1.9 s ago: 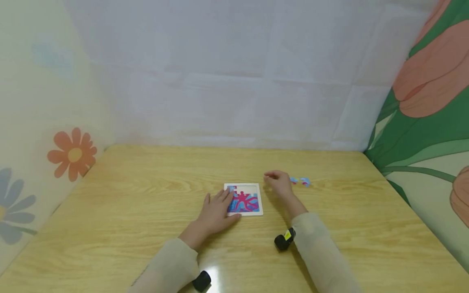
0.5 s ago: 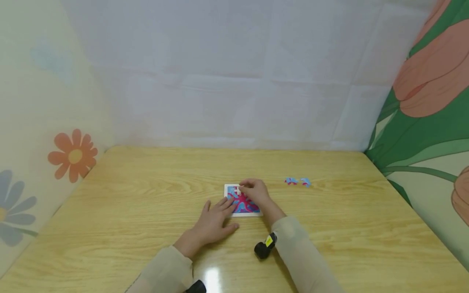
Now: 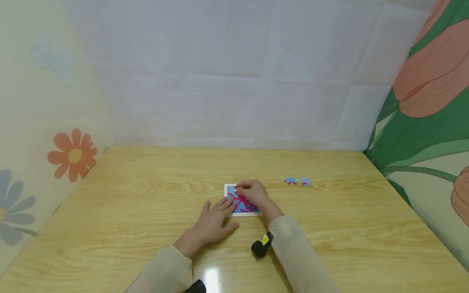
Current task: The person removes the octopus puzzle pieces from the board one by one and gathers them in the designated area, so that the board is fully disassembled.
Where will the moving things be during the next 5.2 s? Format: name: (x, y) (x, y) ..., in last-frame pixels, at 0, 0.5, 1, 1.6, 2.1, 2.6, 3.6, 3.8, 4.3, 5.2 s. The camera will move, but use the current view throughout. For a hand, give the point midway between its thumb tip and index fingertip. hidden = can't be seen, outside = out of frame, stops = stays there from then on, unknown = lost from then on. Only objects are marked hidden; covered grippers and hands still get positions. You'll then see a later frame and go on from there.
blue and pink corner puzzle piece: (232, 190) (232, 190) (232, 190) (232, 190) (231, 189) (232, 189) (233, 189) (233, 189) (234, 188) (244, 183)
right hand: (222, 187) (221, 188) (222, 187) (221, 186) (221, 186) (221, 187) (221, 188) (221, 188) (222, 185) (231, 181)

